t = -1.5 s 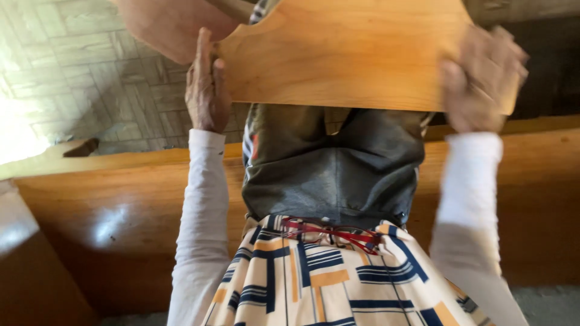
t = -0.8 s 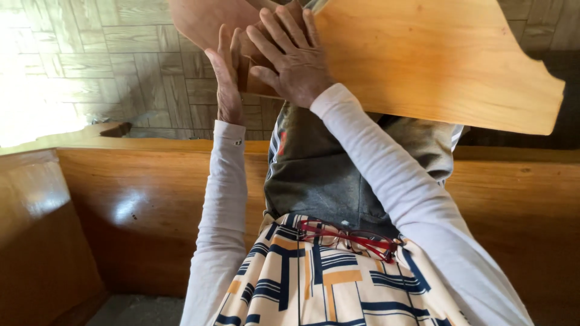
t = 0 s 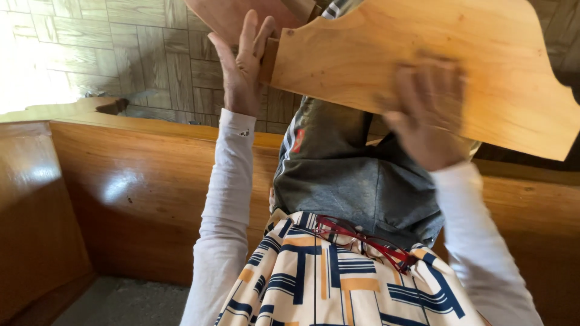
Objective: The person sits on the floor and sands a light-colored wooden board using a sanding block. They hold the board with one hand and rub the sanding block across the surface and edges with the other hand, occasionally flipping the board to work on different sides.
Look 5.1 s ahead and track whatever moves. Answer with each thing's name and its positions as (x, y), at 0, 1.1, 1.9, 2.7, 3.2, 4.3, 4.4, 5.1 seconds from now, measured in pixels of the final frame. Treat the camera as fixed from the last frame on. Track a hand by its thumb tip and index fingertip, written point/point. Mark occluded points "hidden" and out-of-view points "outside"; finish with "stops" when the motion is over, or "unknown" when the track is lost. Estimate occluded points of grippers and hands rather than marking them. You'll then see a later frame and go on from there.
light wooden board with curved edges: (421, 63) (428, 63) (435, 61) (449, 58) (439, 61) (465, 74) (467, 73) (438, 71)
small brown sanding pad: (433, 80) hidden (395, 19) (483, 58) (532, 79) (363, 13) (363, 8) (545, 99)
left hand: (213, 40)/(254, 12) (212, 40)/(256, 16) (214, 44)/(253, 14) (283, 54)/(273, 14) (370, 54)/(362, 12) (342, 32)/outside (351, 36)/outside (376, 36)/outside
right hand: (382, 113)/(397, 74) (309, 138)/(298, 94) (349, 58)/(361, 22) (359, 38)/(365, 9) (459, 82)/(514, 53) (319, 34)/outside (335, 27)/outside (496, 99)/(504, 94)

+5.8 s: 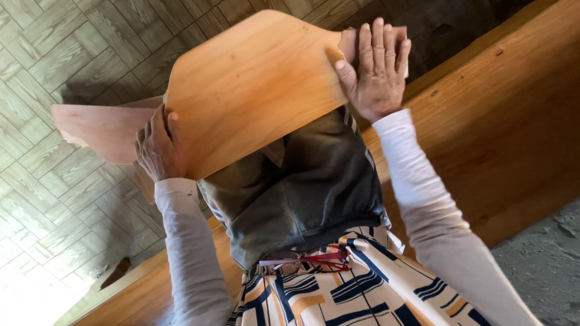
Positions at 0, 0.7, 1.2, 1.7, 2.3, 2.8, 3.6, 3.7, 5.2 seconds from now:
small brown sanding pad: (372, 47) hidden hidden (334, 35) (223, 115) (366, 36) (377, 51) (379, 53) hidden
left hand: (173, 115)/(165, 107) (173, 112)/(167, 131) (169, 112)/(171, 123) (161, 115)/(170, 118) (160, 114)/(164, 121) (161, 115)/(169, 121) (161, 114)/(168, 122) (161, 114)/(168, 119) (85, 186)/(95, 152)
right hand: (336, 64)/(365, 26) (304, 116)/(302, 86) (219, 151)/(208, 108) (307, 66)/(315, 32) (208, 166)/(203, 116) (339, 41)/(354, 12) (356, 75)/(372, 36) (354, 77)/(372, 38) (177, 182)/(169, 149)

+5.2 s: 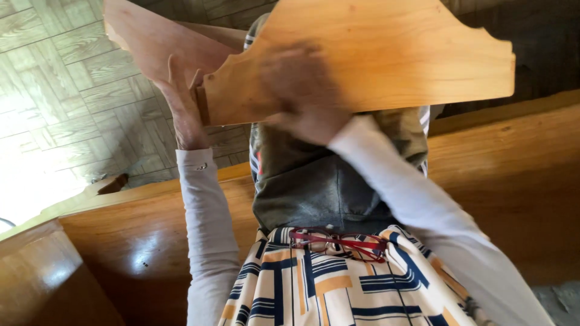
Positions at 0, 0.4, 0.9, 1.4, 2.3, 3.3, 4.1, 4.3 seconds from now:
light wooden board with curved edges: (355, 53) (355, 53) (359, 53) (357, 47) (367, 51) (362, 53) (358, 55) (357, 53)
small brown sanding pad: hidden hidden (501, 53) (486, 49) (459, 41) (450, 38) (493, 50) (507, 54)
left hand: (155, 87)/(168, 56) (166, 87)/(171, 58) (288, 87)/(264, 54) (242, 102)/(213, 78) (303, 73)/(279, 40) (294, 75)/(272, 41) (282, 76)/(250, 46) (299, 70)/(268, 40)
right hand: (267, 118)/(262, 80) (223, 123)/(210, 83) (467, 68)/(499, 37) (249, 69)/(257, 34) (406, 53)/(435, 31) (395, 52)/(423, 14) unknown

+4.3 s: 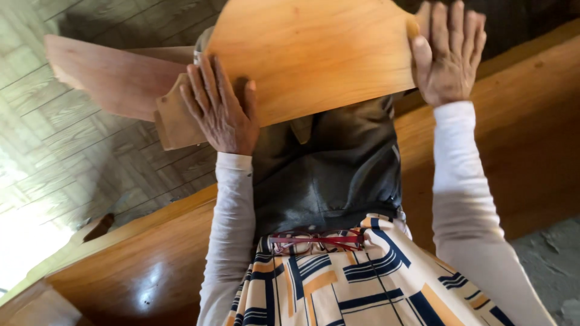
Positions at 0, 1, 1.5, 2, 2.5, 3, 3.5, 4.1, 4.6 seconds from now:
light wooden board with curved edges: (304, 54) (300, 57) (290, 60) (295, 56) (298, 56) (295, 57) (299, 55) (302, 54) (304, 58)
small brown sanding pad: (449, 27) (403, 41) (379, 49) (404, 44) (429, 39) (176, 125) (434, 45) hidden hidden
left hand: (251, 82)/(212, 58) (240, 104)/(204, 79) (239, 105)/(211, 82) (226, 121)/(186, 97) (250, 106)/(210, 84) (169, 157)/(132, 146) (257, 94)/(217, 68) (189, 149)/(151, 136) (253, 103)/(216, 80)
right hand: (414, 40)/(437, 7) (307, 81)/(290, 57) (353, 77)/(357, 45) (211, 126)/(199, 84) (393, 59)/(411, 23) (176, 165)/(150, 141) (398, 66)/(402, 30) (185, 145)/(170, 120) (294, 64)/(284, 59)

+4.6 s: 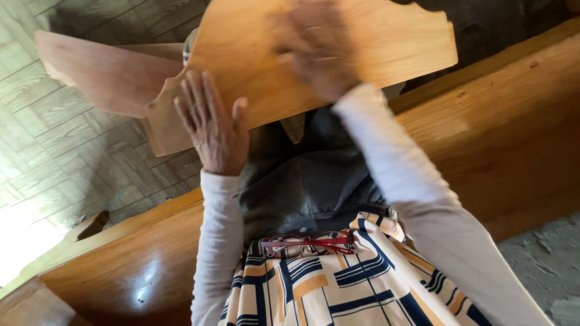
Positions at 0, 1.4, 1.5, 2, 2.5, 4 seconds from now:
light wooden board with curved edges: (295, 54) (298, 53) (300, 50) (306, 50) (307, 53) (305, 56)
left hand: (242, 101)/(203, 76) (268, 93)/(226, 61) (291, 84)/(252, 45) (279, 97)/(241, 61) (225, 105)/(179, 84) (223, 104)/(171, 88)
right hand: (284, 61)/(275, 55) (354, 35)/(358, 21) (400, 45)/(420, 11) (256, 44)/(250, 35) (242, 16)/(238, 2) (292, 14)/(288, 6)

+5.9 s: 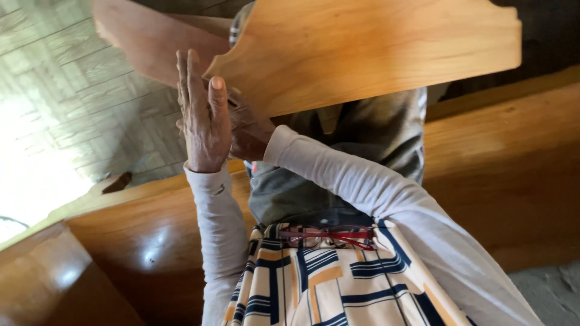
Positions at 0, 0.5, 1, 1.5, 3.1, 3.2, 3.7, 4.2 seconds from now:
light wooden board with curved edges: (349, 41) (352, 41) (342, 44) (349, 44) (355, 43) (347, 39) (336, 49) (377, 57)
small brown sanding pad: hidden (495, 39) (405, 14) hidden hidden (444, 5) (446, 46) outside
left hand: (217, 84)/(191, 52) (299, 77)/(266, 41) (293, 82)/(258, 50) (234, 122)/(186, 92) outside outside outside outside
right hand: (207, 128)/(189, 101) (478, 55)/(479, 23) (366, 41)/(372, 14) (222, 60)/(194, 52) (319, 34)/outside (390, 30)/outside (396, 60)/(430, 20) outside

